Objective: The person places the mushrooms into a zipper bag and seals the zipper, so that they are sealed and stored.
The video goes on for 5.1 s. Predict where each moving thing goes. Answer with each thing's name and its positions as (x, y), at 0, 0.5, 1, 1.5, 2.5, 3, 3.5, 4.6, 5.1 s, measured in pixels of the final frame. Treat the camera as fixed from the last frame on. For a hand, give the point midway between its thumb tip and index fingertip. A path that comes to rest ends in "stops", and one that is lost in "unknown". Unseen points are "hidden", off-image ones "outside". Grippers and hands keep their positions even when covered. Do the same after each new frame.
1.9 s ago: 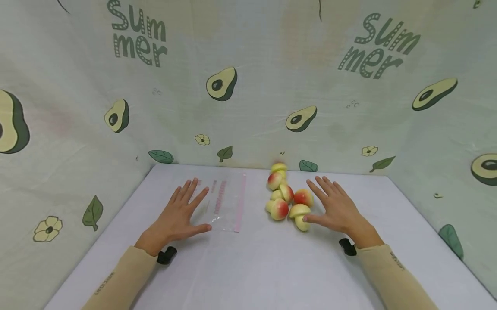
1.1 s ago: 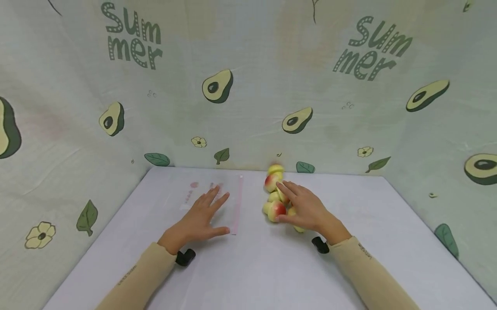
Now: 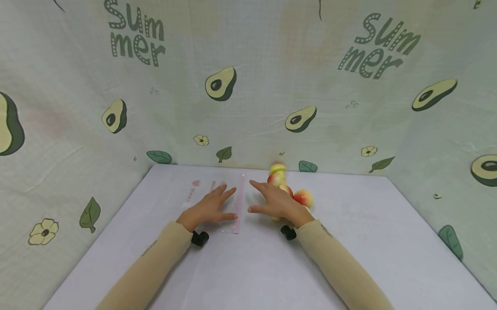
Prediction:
right hand: (249, 197) (243, 196) (233, 199) (235, 202) (233, 209) stops

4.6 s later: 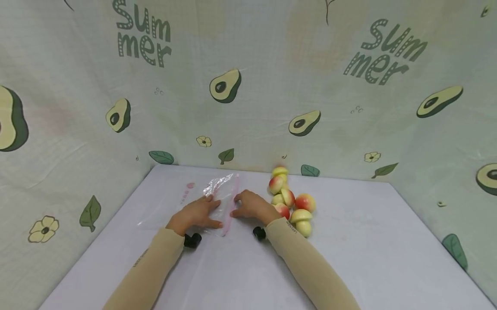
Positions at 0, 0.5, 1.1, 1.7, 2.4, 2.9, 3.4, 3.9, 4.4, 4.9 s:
left hand: (220, 215) (211, 209) (215, 208) (215, 208) (224, 204) (223, 207) (223, 196) (221, 198) (222, 196) (220, 194)

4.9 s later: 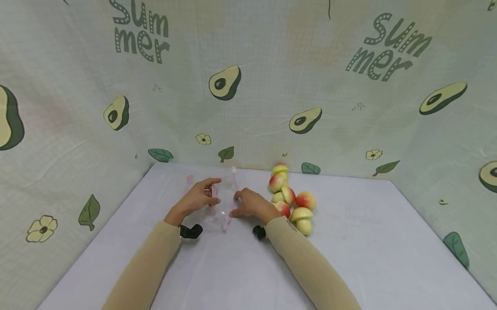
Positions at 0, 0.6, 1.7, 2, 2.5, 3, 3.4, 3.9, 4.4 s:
right hand: (232, 210) (233, 209) (256, 192) (271, 189) (275, 200) (274, 209) (274, 212) (274, 216) (274, 219)

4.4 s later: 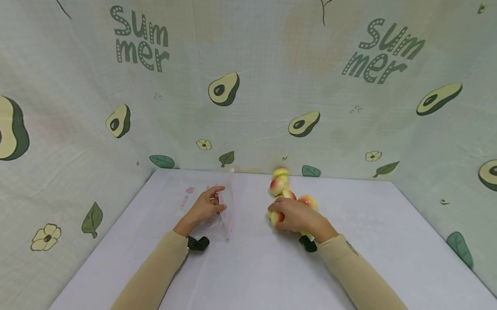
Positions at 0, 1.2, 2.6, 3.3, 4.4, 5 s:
yellow toy mushroom with red-tinged cap: (278, 216) (270, 211) (242, 192) (237, 190) (236, 194) (233, 196)
right hand: (275, 222) (267, 214) (238, 194) (235, 191) (237, 196) (237, 197)

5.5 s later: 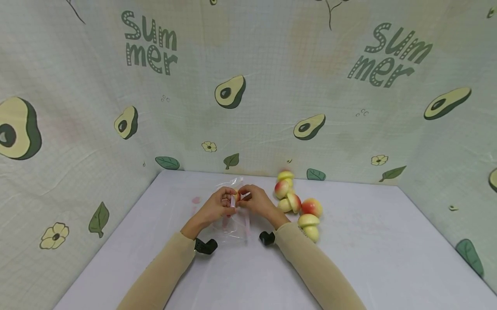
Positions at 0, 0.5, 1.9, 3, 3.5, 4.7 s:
right hand: (238, 200) (239, 199) (288, 211) (320, 229) (322, 232) (311, 231)

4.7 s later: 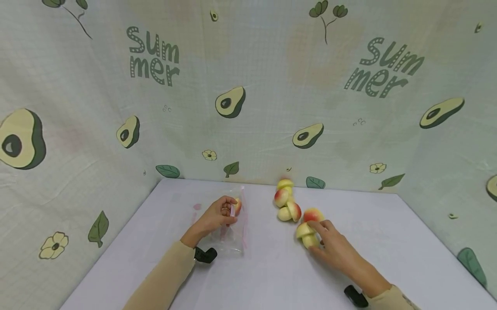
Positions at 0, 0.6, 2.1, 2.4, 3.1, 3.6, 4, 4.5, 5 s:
yellow toy mushroom with red-tinged cap: (235, 206) (236, 206) (236, 205) (236, 204) (237, 204) (236, 205) (235, 205) (224, 200) (220, 202)
yellow toy mushroom with red-tinged cap: (308, 235) (307, 235) (282, 221) (274, 213) (260, 207) (251, 209) (249, 208) stops
right hand: (311, 239) (309, 237) (283, 223) (275, 215) (262, 207) (252, 208) stops

